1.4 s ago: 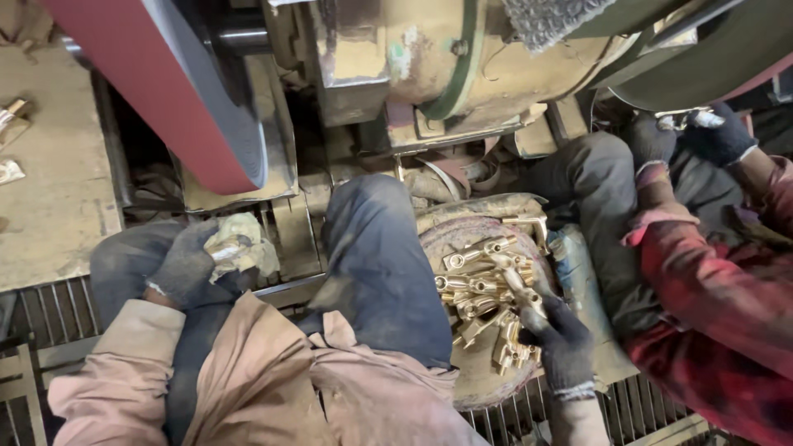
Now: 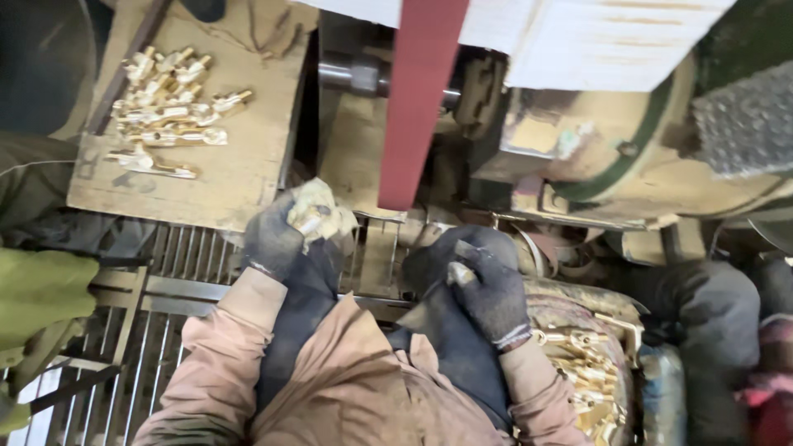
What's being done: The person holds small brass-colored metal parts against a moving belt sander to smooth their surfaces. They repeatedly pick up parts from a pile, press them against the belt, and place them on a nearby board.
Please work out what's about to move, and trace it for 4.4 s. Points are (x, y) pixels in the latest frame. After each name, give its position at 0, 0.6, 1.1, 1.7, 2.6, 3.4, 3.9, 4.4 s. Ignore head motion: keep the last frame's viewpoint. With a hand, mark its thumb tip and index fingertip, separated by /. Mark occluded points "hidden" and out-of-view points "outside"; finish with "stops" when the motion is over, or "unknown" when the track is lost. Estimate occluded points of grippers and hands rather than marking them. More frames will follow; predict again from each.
brass tap body: (186, 136) (197, 141) (201, 154) (353, 263) (405, 243) (401, 222) (398, 219) (393, 225)
dirty yellowish rag: (322, 211) (133, 116) (148, 118) (282, 254) (365, 248) (377, 237) (379, 245) (382, 252)
left hand: (319, 218)/(321, 196) (156, 113)/(131, 100) (156, 113)/(144, 98) (305, 263)/(289, 244) (380, 261)/(379, 232) (392, 229)/(386, 216) (397, 237)/(399, 224) (394, 229)/(399, 230)
right hand: (456, 267)/(462, 247) (452, 251)/(457, 232) (453, 251)/(458, 233) (372, 316)/(385, 259) (434, 261)/(443, 226) (419, 216)/(439, 186) (416, 192)/(421, 163) (412, 167)/(408, 159)

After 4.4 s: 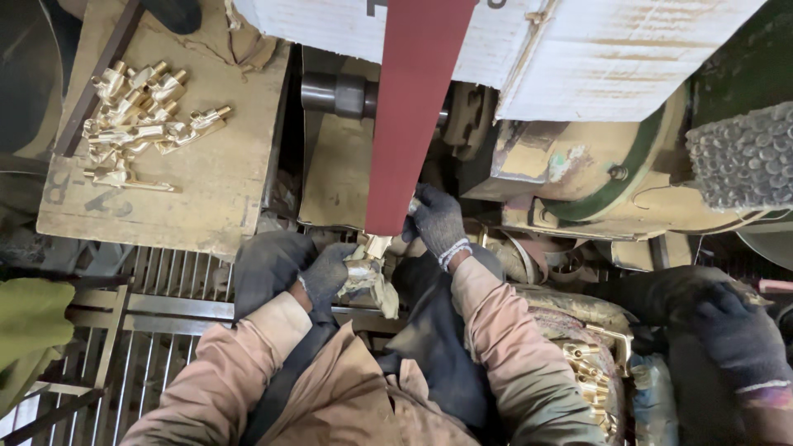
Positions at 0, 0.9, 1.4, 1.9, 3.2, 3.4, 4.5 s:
brass tap body: (383, 238) (388, 294) (372, 321) (362, 245) (365, 229) (365, 229) (373, 258)
dirty yellowish rag: (372, 281) (343, 296) (330, 301) (323, 242) (349, 247) (350, 248) (340, 278)
left hand: (383, 258)/(388, 257) (348, 312)/(359, 280) (335, 336)/(349, 289) (337, 240)/(344, 209) (346, 216)/(354, 209) (343, 215)/(352, 211) (326, 244)/(341, 245)
right hand: (401, 194)/(396, 184) (418, 306)/(421, 272) (418, 349)/(414, 300) (397, 261)/(398, 240) (402, 227)/(401, 237) (399, 227)/(395, 231) (401, 272)/(400, 257)

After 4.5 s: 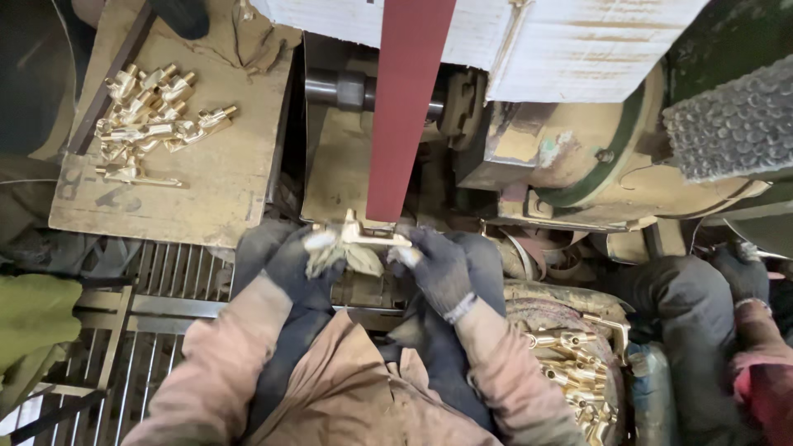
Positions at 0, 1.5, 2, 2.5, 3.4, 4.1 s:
brass tap body: (374, 238) (396, 294) (388, 234) (390, 226) stops
dirty yellowish rag: (343, 256) (340, 283) (340, 233) (348, 233) stops
left hand: (330, 224)/(343, 226) (355, 292)/(359, 268) (355, 238)/(358, 211) (357, 222)/(363, 210) stops
right hand: (401, 250)/(400, 237) (419, 321)/(420, 274) (409, 247)/(414, 223) (412, 229)/(413, 210) (413, 216)/(410, 213) (419, 219)/(413, 209)

